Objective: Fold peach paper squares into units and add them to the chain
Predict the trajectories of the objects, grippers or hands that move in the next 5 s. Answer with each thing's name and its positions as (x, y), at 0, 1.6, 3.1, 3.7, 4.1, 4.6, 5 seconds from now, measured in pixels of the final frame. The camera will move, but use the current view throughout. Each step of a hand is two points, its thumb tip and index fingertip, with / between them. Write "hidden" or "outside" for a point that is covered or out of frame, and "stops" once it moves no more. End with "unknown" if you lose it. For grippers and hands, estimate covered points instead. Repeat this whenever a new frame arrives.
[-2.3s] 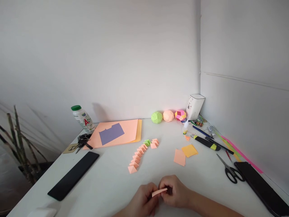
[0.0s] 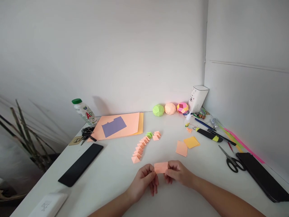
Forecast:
peach paper square: (161, 168) (161, 168) (163, 179) (163, 177) (162, 177) (163, 175) (163, 175)
left hand: (157, 171)/(153, 175) (158, 169)/(157, 169) (162, 181)/(161, 169) (162, 181)/(165, 169) (161, 182)/(164, 169) (162, 177)/(168, 172) (162, 176)/(169, 172)
right hand: (166, 173)/(168, 176) (170, 176)/(166, 171) (164, 179)/(173, 178) (164, 179)/(175, 176) (162, 178)/(171, 182) (163, 174)/(167, 176) (163, 173)/(166, 178)

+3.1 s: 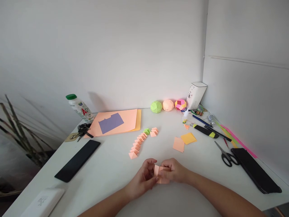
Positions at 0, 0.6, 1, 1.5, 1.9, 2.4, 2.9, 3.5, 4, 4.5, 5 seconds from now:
left hand: (159, 175)/(158, 164) (158, 175)/(162, 164) (157, 177)/(161, 164) (159, 172)/(165, 167) (158, 171)/(165, 167) (159, 171)/(165, 170) (159, 171)/(163, 181) (160, 172)/(161, 184) (159, 169)/(160, 169) (159, 170)/(160, 166) (158, 167)/(153, 174)
right hand: (161, 174)/(170, 173) (161, 174)/(172, 171) (159, 173)/(167, 177) (160, 169)/(164, 170) (159, 168)/(162, 173) (159, 168)/(160, 168) (159, 169)/(161, 171) (159, 170)/(161, 172) (162, 162)/(163, 168) (160, 165)/(161, 169) (161, 166)/(158, 164)

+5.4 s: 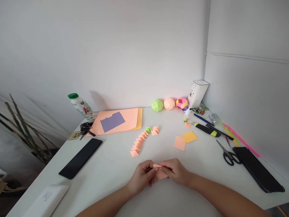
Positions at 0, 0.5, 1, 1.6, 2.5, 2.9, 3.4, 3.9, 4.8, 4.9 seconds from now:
peach paper square: (160, 171) (161, 173) (162, 176) (163, 177) (164, 176) (162, 175) (159, 174) (159, 177) stops
left hand: (158, 166)/(156, 174) (159, 165)/(155, 167) (160, 167)/(156, 173) (160, 169)/(156, 175) (156, 166)/(152, 172) (159, 168)/(155, 173) (159, 167)/(155, 172) (159, 169)/(157, 173) stops
right hand: (161, 167)/(157, 171) (160, 167)/(160, 175) (161, 170)/(166, 177) (160, 170)/(168, 176) (162, 170)/(171, 174) (162, 170)/(170, 174) (161, 170)/(163, 174) (162, 172)/(163, 174) stops

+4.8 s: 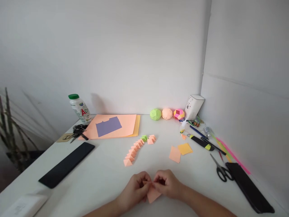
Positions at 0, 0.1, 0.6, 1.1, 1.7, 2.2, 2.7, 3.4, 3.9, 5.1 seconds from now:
peach paper square: (153, 192) (153, 191) (158, 188) (155, 188) (157, 187) (157, 187) (155, 181) (153, 180) (152, 181) (149, 183)
left hand: (153, 181)/(149, 185) (154, 184)/(150, 186) (152, 176)/(147, 181) (154, 179)/(148, 184) (153, 175)/(147, 178) (153, 177)/(148, 181) (151, 172)/(145, 175) (148, 174)/(148, 169) (148, 173)/(145, 172) (150, 179)/(150, 177)
right hand: (155, 185)/(156, 185) (155, 185)/(157, 187) (160, 182)/(163, 183) (158, 185)/(159, 184) (157, 181)/(161, 180) (157, 183)/(160, 182) (156, 175)/(159, 177) (156, 175)/(158, 177) (156, 178)/(159, 178) (154, 184)/(158, 185)

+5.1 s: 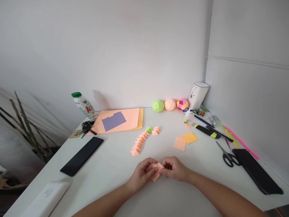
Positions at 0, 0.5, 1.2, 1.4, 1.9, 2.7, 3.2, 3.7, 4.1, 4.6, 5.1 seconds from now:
left hand: (157, 167)/(157, 165) (156, 168)/(159, 159) (157, 166)/(161, 165) (158, 166)/(159, 171) (159, 169)/(164, 167) (159, 170)/(165, 174) (158, 170)/(164, 175) (158, 169)/(163, 175) (160, 169)/(161, 176) (158, 168)/(159, 172) (158, 166)/(160, 173)
right hand: (160, 171)/(165, 172) (161, 167)/(166, 169) (162, 165)/(166, 167) (162, 165)/(166, 166) (162, 167)/(164, 169) (161, 167)/(163, 167) (161, 167)/(164, 168) (163, 163)/(163, 168) (162, 165)/(163, 168) (161, 167)/(161, 169) (161, 167)/(160, 169)

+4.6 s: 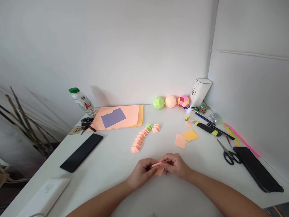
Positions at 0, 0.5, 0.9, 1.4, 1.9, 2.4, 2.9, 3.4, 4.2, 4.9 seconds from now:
peach paper square: (159, 168) (159, 169) (159, 170) (159, 172) (158, 170) (160, 173) (156, 166) (159, 165) (159, 163) (158, 158)
left hand: (158, 165)/(159, 169) (158, 164)/(160, 170) (158, 164)/(159, 173) (158, 166)/(157, 170) (153, 164)/(150, 167) (157, 169)/(155, 172) (156, 161)/(151, 166) (155, 158)/(157, 163) (155, 161)/(156, 154) (156, 158)/(154, 159)
right hand: (161, 164)/(161, 166) (161, 164)/(160, 166) (161, 164)/(162, 167) (160, 167)/(161, 168) (161, 163)/(164, 165) (162, 169)/(162, 170) (165, 158)/(168, 159) (163, 157)/(164, 156) (162, 164)/(164, 165) (163, 162)/(165, 163)

